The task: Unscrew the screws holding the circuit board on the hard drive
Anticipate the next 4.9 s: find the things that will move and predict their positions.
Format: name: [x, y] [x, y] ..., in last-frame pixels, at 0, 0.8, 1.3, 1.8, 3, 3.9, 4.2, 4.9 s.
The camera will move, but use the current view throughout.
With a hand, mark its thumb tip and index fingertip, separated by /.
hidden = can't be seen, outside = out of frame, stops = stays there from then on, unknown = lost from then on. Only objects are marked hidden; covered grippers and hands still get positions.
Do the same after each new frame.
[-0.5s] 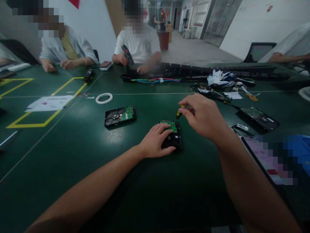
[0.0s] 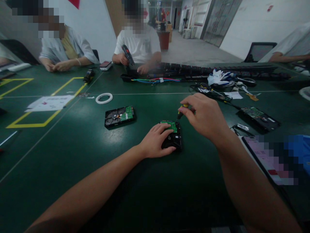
right hand: [182, 108]/[181, 107] [180, 108]/[183, 108] [185, 108]/[178, 106] [182, 108]/[181, 108] [186, 108]/[177, 104] [181, 110]/[178, 110] [184, 111]/[175, 110] [175, 109]/[183, 111]

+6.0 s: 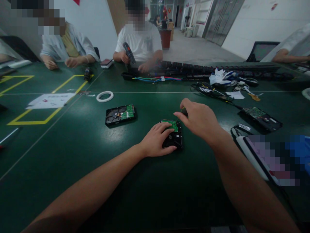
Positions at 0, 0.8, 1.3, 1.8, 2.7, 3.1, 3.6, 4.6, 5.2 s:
right hand: [177, 112]/[181, 109] [179, 114]/[177, 103] [177, 112]/[176, 106] [178, 111]/[178, 106] [184, 107]/[181, 100] [179, 106]/[177, 109] [179, 106]/[178, 110] [182, 109]/[180, 106] [179, 108]/[179, 110]

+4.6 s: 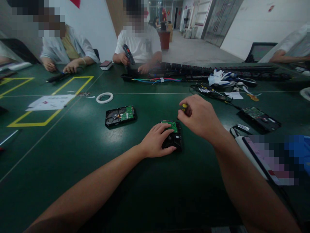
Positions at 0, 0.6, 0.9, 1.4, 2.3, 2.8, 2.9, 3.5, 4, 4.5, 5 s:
right hand: [181, 110]/[179, 107] [178, 109]/[179, 111] [182, 110]/[177, 107] [182, 111]/[179, 102] [180, 108]/[178, 110] [179, 107]/[176, 108] [180, 106]/[176, 109] [180, 107]/[177, 110] [181, 108]/[174, 103] [177, 107]/[179, 107] [183, 106]/[179, 103]

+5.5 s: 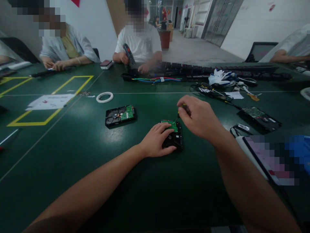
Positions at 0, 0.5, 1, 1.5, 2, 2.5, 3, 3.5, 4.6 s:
right hand: [182, 107]/[178, 108] [187, 106]/[185, 102] [176, 109]/[177, 111] [177, 109]/[172, 109] [176, 109]/[175, 112] [179, 111]/[172, 111] [184, 113]/[172, 109] [179, 111]/[176, 105] [182, 111]/[174, 105]

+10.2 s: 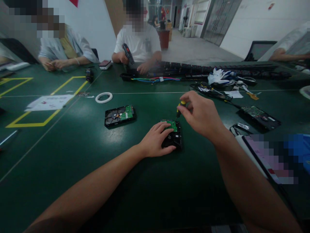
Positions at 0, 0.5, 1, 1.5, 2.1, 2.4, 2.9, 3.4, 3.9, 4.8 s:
right hand: [181, 107]/[179, 101] [183, 106]/[177, 104] [178, 108]/[179, 106] [181, 107]/[175, 106] [180, 106]/[182, 106] [178, 108]/[181, 107] [185, 108]/[177, 104] [181, 106]/[180, 104] [184, 107]/[180, 101] [178, 108]/[173, 105]

